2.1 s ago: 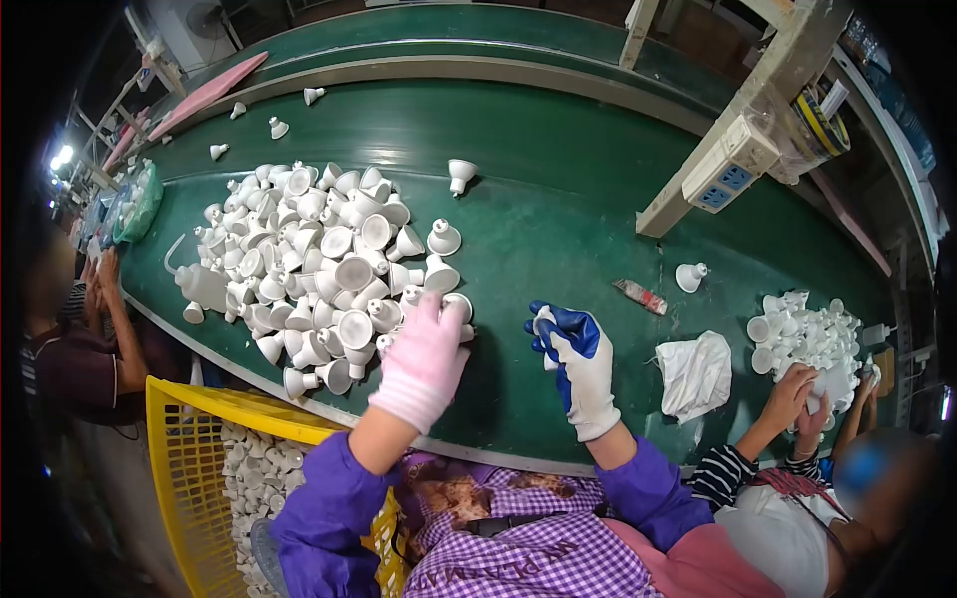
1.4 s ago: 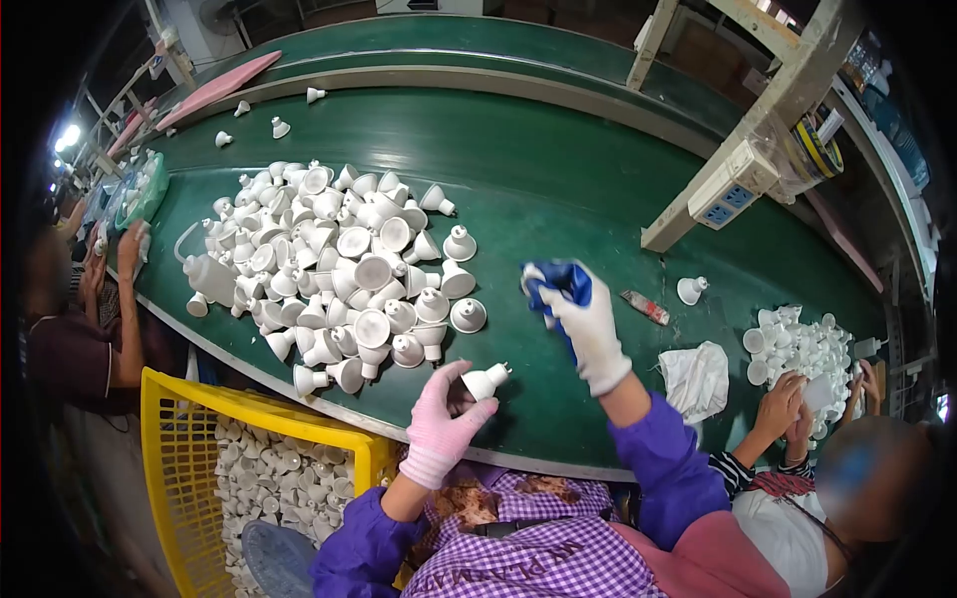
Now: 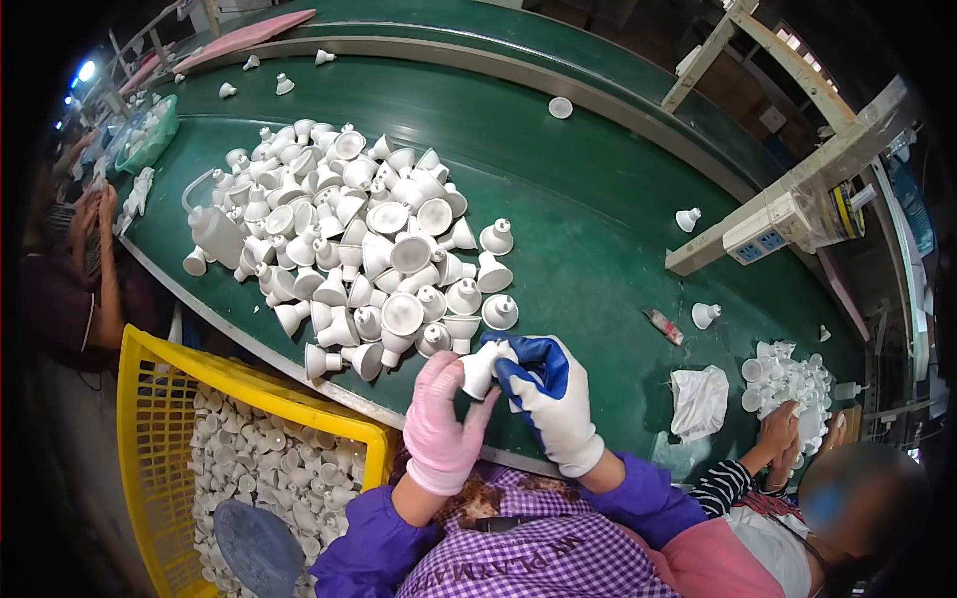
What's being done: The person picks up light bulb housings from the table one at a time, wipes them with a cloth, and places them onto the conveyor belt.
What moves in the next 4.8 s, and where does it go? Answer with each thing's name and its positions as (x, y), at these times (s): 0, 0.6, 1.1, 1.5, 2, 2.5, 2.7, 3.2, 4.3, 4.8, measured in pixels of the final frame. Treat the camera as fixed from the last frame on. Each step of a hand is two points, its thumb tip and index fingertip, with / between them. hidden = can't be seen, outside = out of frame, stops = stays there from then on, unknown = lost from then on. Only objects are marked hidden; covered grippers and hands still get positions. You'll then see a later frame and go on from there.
white light bulb housing: (478, 371) (496, 389) (486, 378) (488, 389) (494, 384) (485, 377) (483, 390) (484, 385) (478, 386) (470, 382)
small white wiping cloth: (505, 356) (522, 365) (515, 381) (519, 386) (521, 392) (517, 392) (512, 380) (512, 370) hidden hidden
left hand: (487, 398)/(454, 361) (471, 398)/(503, 384) (501, 404)/(462, 358) (442, 384)/(497, 376) (499, 415)/(471, 367) (489, 403)/(463, 369) (443, 391)/(480, 382) (492, 408)/(461, 375) (445, 383)/(484, 376) (434, 379)/(470, 370)
right hand: (502, 364)/(505, 352) (525, 372)/(528, 359) (500, 399)/(512, 384) (511, 408)/(522, 386) (506, 406)/(518, 390) (500, 403)/(508, 389) (509, 391)/(509, 374) (506, 379)/(509, 364) (504, 400)/(509, 365) (488, 408)/(494, 385)

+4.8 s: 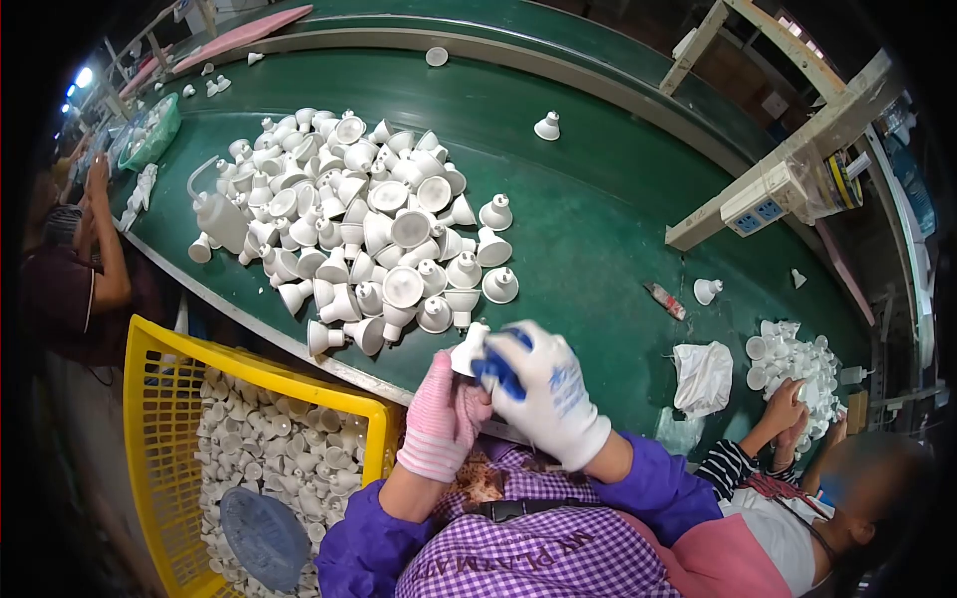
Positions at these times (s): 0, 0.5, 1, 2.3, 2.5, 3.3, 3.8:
white light bulb housing: (470, 351) (466, 350) (458, 344) (480, 356) (483, 365) (473, 364) (473, 352)
small white wiping cloth: hidden (494, 336) (485, 351) (504, 348) (514, 353) (502, 353) (498, 346)
left hand: (434, 348)/(470, 340) (429, 349)/(480, 339) (423, 350)/(452, 334) (494, 386)/(452, 352) (440, 357)/(475, 341) (428, 359)/(470, 354) (466, 364)/(458, 348)
right hand: (486, 374)/(492, 350) (496, 354)/(495, 322) (490, 371)/(494, 337) (501, 361)/(507, 341) (505, 370)/(521, 349) (504, 368)/(500, 348) (491, 357)/(508, 330)

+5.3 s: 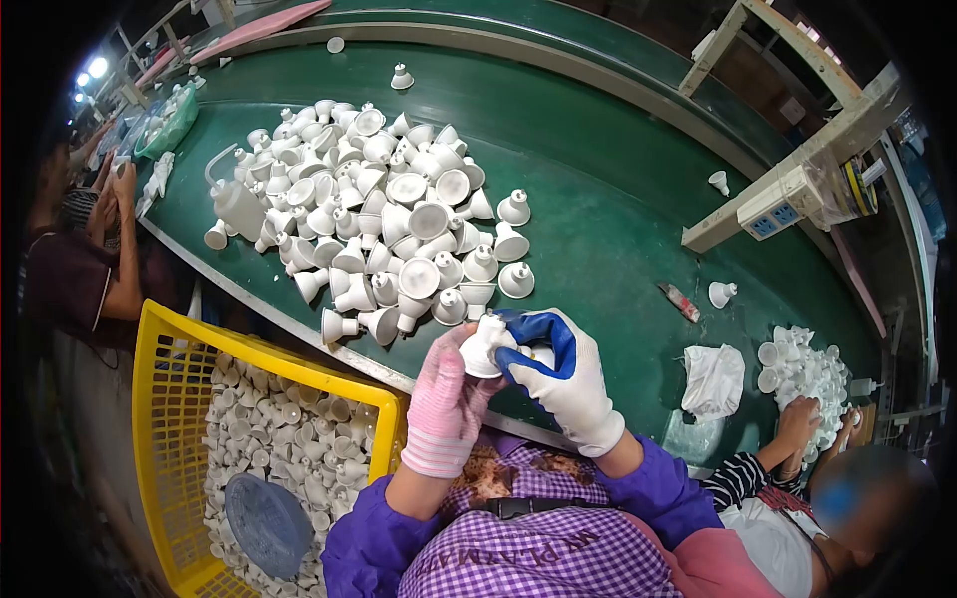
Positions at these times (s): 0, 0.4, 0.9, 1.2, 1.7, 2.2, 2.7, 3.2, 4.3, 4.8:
white light bulb housing: (483, 348) (477, 351) (472, 354) (473, 346) (466, 336) (479, 342) (487, 347) (472, 328) (484, 328) (493, 330)
small white wiping cloth: (511, 344) (504, 336) (502, 338) (505, 340) (502, 333) (512, 327) (525, 311) (501, 348) (542, 308) (548, 305)
left hand: (438, 344)/(472, 329) (429, 342)/(478, 332) (428, 341)/(481, 333) (424, 339)/(469, 323) (475, 356)/(446, 325) (505, 372)/(448, 329) (444, 337)/(502, 339) (455, 343)/(464, 326) (496, 370)/(443, 310) (502, 368)/(460, 311)
right hand: (503, 351)/(509, 332) (511, 349)/(504, 329) (507, 347)/(500, 326) (505, 351)/(507, 324) (501, 350)/(512, 317) (510, 342)/(516, 319) (527, 333)/(531, 310) (493, 360)/(503, 332) (543, 320)/(551, 308) (560, 337)/(574, 295)

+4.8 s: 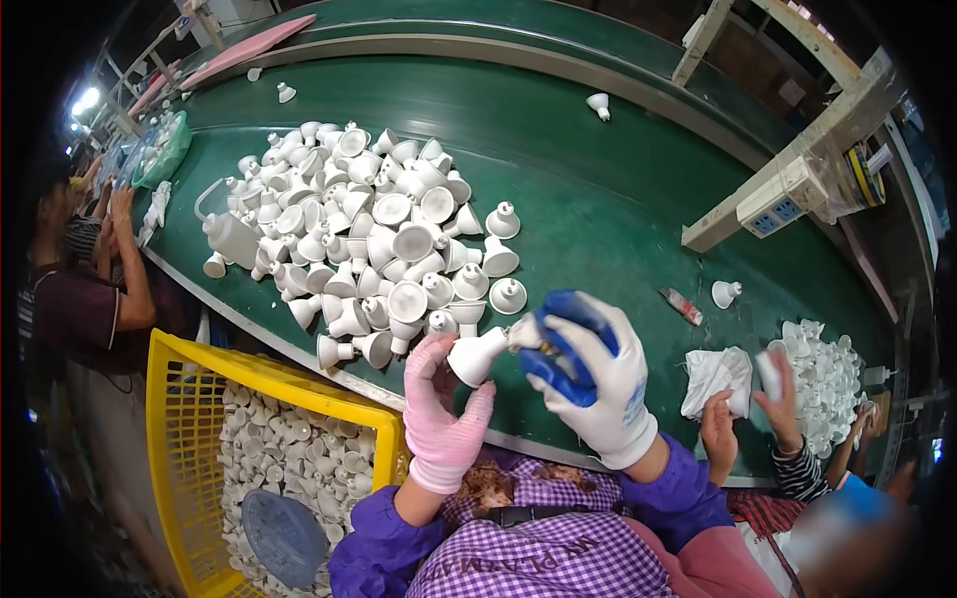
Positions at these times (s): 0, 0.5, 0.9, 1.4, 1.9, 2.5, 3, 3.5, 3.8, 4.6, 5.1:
white light bulb housing: (477, 356) (506, 413) (441, 401) (389, 383) (406, 373) (453, 409) (465, 419) (448, 417) (415, 392) (407, 394) (587, 210)
small white wiping cloth: (525, 333) (524, 407) (515, 432) (498, 372) (511, 346) hidden hidden (522, 426) (502, 418) (513, 376) (641, 316)
left hand: (489, 392)/(441, 339) (487, 437)/(489, 386) (465, 429)/(423, 372) (439, 412)/(390, 364) (443, 405)/(414, 354) (469, 426)/(464, 380) (476, 437)/(474, 387) (466, 443)/(453, 378) (454, 418)/(418, 372) (397, 383)/(451, 383) (573, 248)/(563, 234)
right hand: (540, 364)/(551, 323) (524, 404)/(527, 395) (495, 429)/(486, 440) (501, 372)/(499, 362) (515, 350)/(514, 342) (504, 408)/(504, 383) (500, 434)/(507, 410) (502, 396)/(481, 409) (497, 405)/(490, 403) (520, 359)/(512, 361) (646, 304)/(639, 294)

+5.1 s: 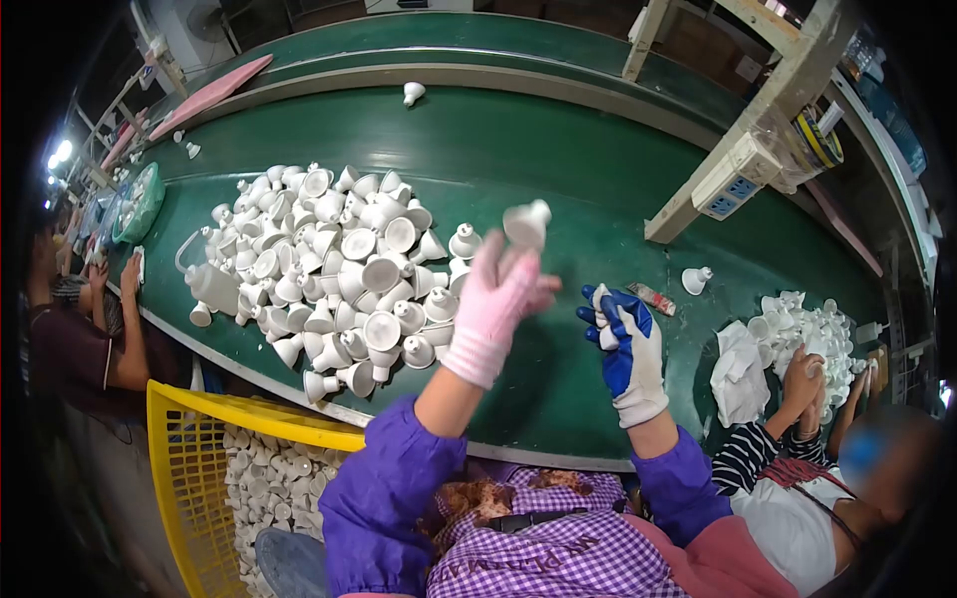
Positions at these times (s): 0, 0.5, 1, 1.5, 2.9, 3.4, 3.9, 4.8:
white light bulb housing: (526, 224) (576, 136) stops
white light bulb housing: (471, 315) (477, 313) (492, 394) (487, 381) (510, 383) (494, 380) (496, 389) (490, 372)
small white wiping cloth: (604, 315) (567, 345) (524, 378) (522, 383) (536, 367) (526, 382) stops
left hand: (523, 261)/(517, 247) (441, 382)/(451, 376) (451, 385)/(500, 388) (453, 392)/(486, 370) (460, 384)/(506, 377) (479, 393)/(487, 373) (459, 393)/(491, 377) (485, 389)/(480, 370)
right hand: (607, 303)/(600, 294) (489, 344)/(481, 316) (526, 393)/(518, 371) (514, 394)/(517, 369) (532, 375)/(541, 358) (517, 391)/(524, 376) (519, 395)/(517, 374) (506, 396)/(516, 380)

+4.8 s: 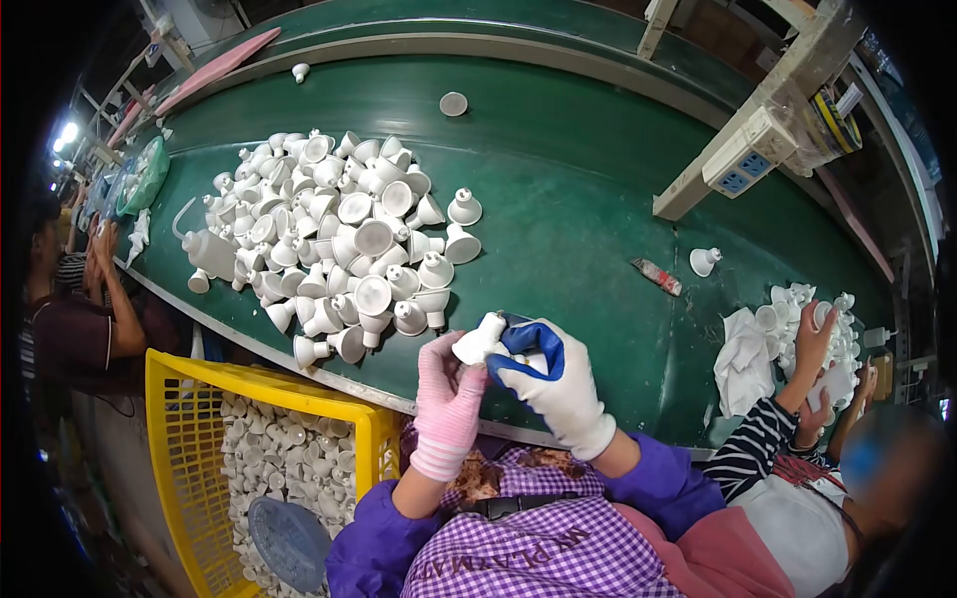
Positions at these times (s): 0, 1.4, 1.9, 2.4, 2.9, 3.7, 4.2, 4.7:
white light bulb housing: (478, 341) (465, 347) (472, 361) (480, 384) (466, 375) (436, 362) (451, 357) (475, 366)
small white wiping cloth: (513, 356) (495, 353) (525, 311) (499, 373) (522, 380) (482, 334) (478, 336) (510, 342)
left hand: (471, 358)/(470, 338) (467, 373)/(442, 345) (469, 385)/(447, 344) (476, 408)/(469, 358) (468, 413)/(442, 345) (390, 369)/(449, 359) (472, 382)/(423, 353) (425, 353)/(493, 351)
right hand: (493, 366)/(505, 350) (489, 360)/(493, 345) (528, 330)/(530, 295) (500, 399)/(495, 370) (494, 349)/(469, 378) (490, 340)/(477, 327) (478, 345)/(480, 333) (505, 359)/(515, 332)

